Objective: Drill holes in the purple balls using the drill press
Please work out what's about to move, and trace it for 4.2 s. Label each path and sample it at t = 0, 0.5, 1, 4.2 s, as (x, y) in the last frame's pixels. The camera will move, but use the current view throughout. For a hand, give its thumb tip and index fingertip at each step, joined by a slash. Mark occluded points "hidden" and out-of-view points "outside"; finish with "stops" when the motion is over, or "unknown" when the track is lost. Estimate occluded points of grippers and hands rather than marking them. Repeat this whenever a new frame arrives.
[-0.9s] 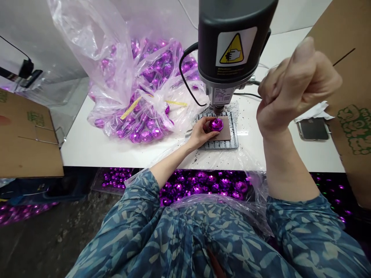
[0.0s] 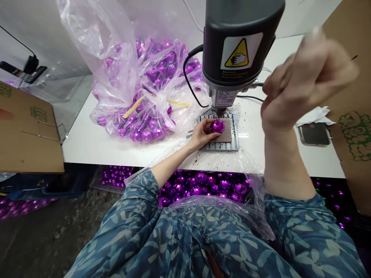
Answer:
drill press feed lever: (260, 84) (267, 67) hidden hidden
shiny purple ball: (219, 127) (207, 157) hidden hidden
left hand: (221, 134)/(215, 122) (210, 166)/(212, 155) unknown
right hand: (310, 36)/(285, 90) outside/(296, 17) unknown

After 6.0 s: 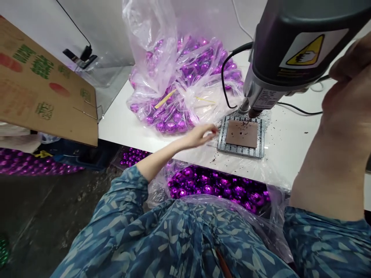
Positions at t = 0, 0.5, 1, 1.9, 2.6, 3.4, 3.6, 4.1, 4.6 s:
drill press feed lever: hidden hidden hidden (320, 85) (318, 89) (305, 98) (305, 100) (320, 79) (319, 84)
shiny purple ball: hidden hidden (220, 112) (240, 126) (243, 131) stops
left hand: (215, 139)/(218, 136) (194, 119)/(197, 119) (216, 100)/(221, 103) (244, 132)/(237, 121) (244, 139)/(243, 125) stops

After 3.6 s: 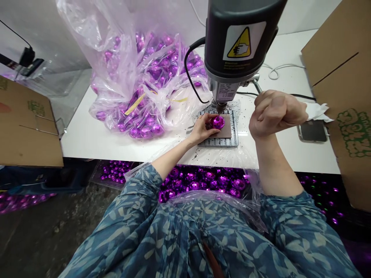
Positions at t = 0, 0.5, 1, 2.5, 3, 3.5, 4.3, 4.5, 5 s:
drill press feed lever: (257, 86) (266, 66) (262, 70) (267, 63) (269, 62) (267, 64) (265, 68) stops
shiny purple ball: (219, 123) (218, 122) (219, 122) (191, 174) hidden hidden hidden hidden hidden
shiny purple ball: hidden hidden hidden hidden hidden (173, 98) (209, 117) (213, 119) (219, 123)
left hand: (220, 130)/(217, 117) (221, 130)/(217, 117) (220, 129)/(217, 116) (200, 182)/(197, 175) (186, 111)/(187, 110) (179, 104)/(177, 96) (211, 120)/(209, 112) (216, 123)/(214, 112) (220, 129)/(216, 117)
right hand: (278, 96)/(268, 111) outside/(309, 5) outside/(309, 32) outside/(304, 12) outside/(305, 20) unknown

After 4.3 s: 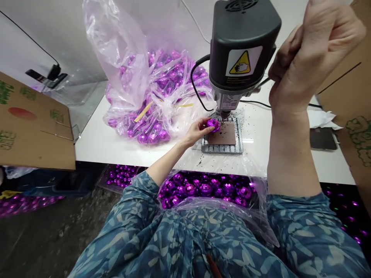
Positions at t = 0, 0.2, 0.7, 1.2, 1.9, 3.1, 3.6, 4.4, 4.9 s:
drill press feed lever: (264, 81) (264, 81) (265, 82) (260, 92) (258, 99) hidden hidden (263, 83) (263, 83)
shiny purple ball: (213, 125) (217, 126) (223, 130) (223, 130) (223, 131) hidden hidden hidden hidden
left hand: (215, 127)/(213, 120) (220, 131)/(218, 120) (224, 137)/(219, 124) (225, 137)/(220, 125) (225, 137)/(220, 124) (190, 112)/(195, 109) (191, 100)/(190, 97) (213, 125)/(207, 121) (221, 133)/(214, 123)
right hand: outside/(295, 46) outside/(299, 46) outside/(303, 45) (308, 57)/(297, 96) (275, 109)/(271, 120) unknown

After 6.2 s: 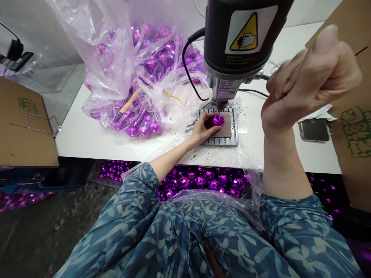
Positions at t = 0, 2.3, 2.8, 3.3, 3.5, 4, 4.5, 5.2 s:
drill press feed lever: (264, 76) hidden hidden (270, 63) (269, 64) (270, 65) (269, 66) (262, 79)
shiny purple ball: hidden hidden (179, 96) (204, 118) (209, 120) (213, 117) (218, 121) (218, 121)

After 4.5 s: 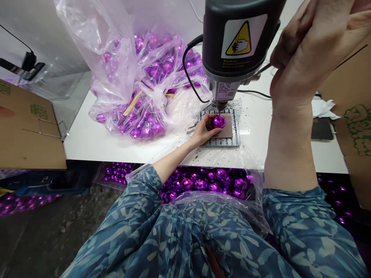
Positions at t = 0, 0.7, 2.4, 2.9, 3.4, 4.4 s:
drill press feed lever: (265, 68) (259, 81) hidden (270, 64) (268, 66) (264, 70)
shiny purple ball: hidden hidden hidden hidden (190, 112) (219, 122)
left hand: (224, 128)/(218, 117) (223, 129)/(217, 117) (184, 110)/(190, 107) (181, 90)/(182, 85) (188, 107)/(192, 111) (219, 128)/(217, 116)
right hand: outside/(305, 24) (301, 72)/(292, 97) unknown

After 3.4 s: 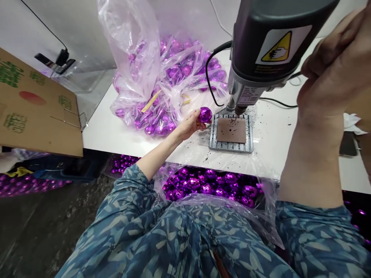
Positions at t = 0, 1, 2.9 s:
shiny purple ball: (205, 115) (232, 127) hidden
left hand: (205, 110)/(207, 114) (233, 133)/(231, 121) (227, 200)/(228, 188)

